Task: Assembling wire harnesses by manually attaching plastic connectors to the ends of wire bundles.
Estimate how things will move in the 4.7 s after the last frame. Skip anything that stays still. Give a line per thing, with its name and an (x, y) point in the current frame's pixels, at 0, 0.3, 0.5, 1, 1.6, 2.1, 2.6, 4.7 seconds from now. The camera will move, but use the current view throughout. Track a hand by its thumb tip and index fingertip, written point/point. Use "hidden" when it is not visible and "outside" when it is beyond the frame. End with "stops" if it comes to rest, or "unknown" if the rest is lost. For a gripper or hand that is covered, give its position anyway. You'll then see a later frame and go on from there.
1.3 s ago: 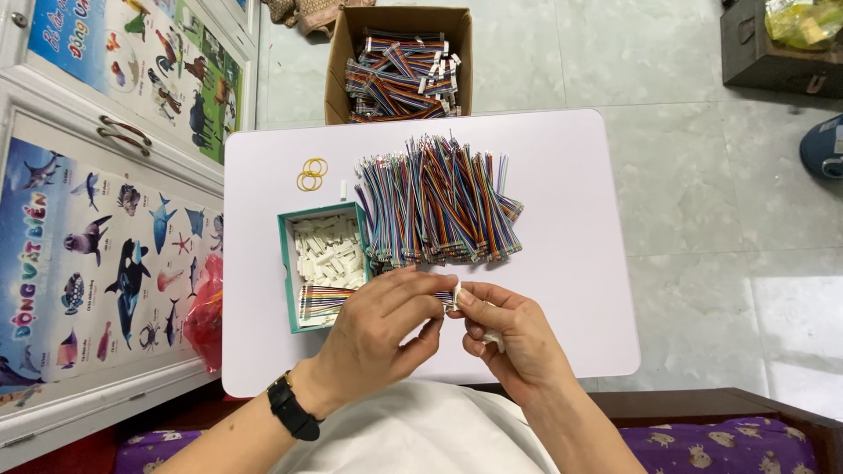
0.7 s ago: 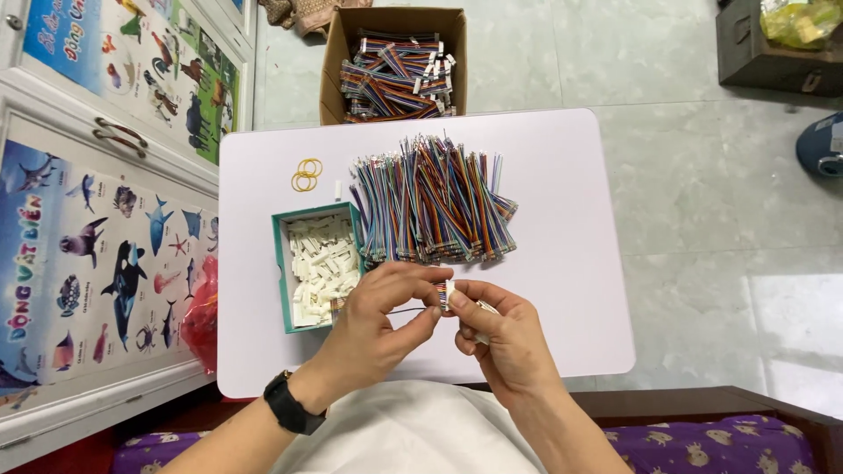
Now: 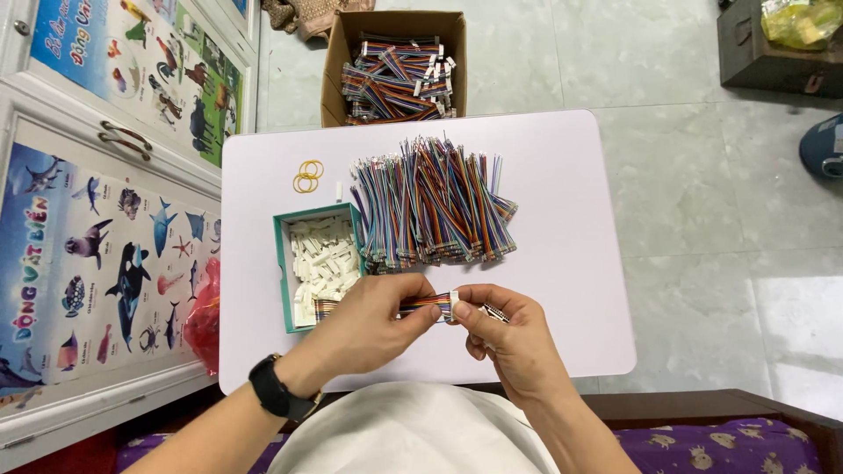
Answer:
multicolored wire bundle with white connector: (402, 307) (405, 309) (429, 307) (442, 302) stops
multicolored wire bundle: hidden hidden hidden (482, 231) (448, 258) (432, 341) (420, 346) (376, 339)
handful of white plastic connectors: (491, 315) (490, 314) (499, 311) (520, 306) (503, 326) hidden hidden (511, 353)
left hand: (435, 312)/(428, 321) (438, 311)/(431, 324) (456, 308)/(453, 309) (464, 278)/(467, 269) (456, 251)/(468, 265) (471, 297)/(484, 297) (463, 296)/(475, 300) (403, 306)/(423, 307)
right hand: (458, 310)/(453, 300) (455, 308)/(453, 299) (492, 284)/(487, 287) (498, 265)/(496, 270) (459, 330)/(459, 333) (488, 262)/(476, 278) (474, 271)/(458, 274) (506, 310)/(463, 285)

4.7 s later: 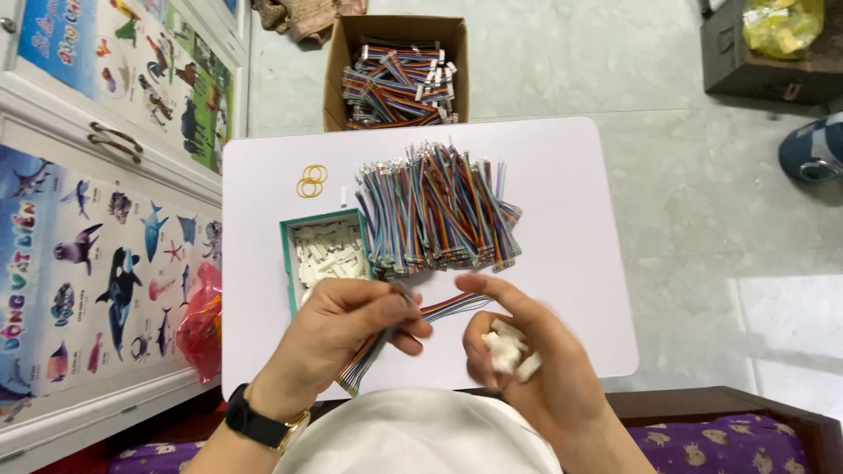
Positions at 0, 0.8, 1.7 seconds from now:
multicolored wire bundle: (373, 342) (386, 371) (388, 372)
handful of white plastic connectors: (507, 353) (486, 360) (477, 348)
left hand: (399, 309)/(420, 309) (433, 346)/(447, 351) (437, 372)/(445, 379)
right hand: (501, 310)/(458, 287) (462, 335)/(450, 318) (455, 359)/(441, 351)

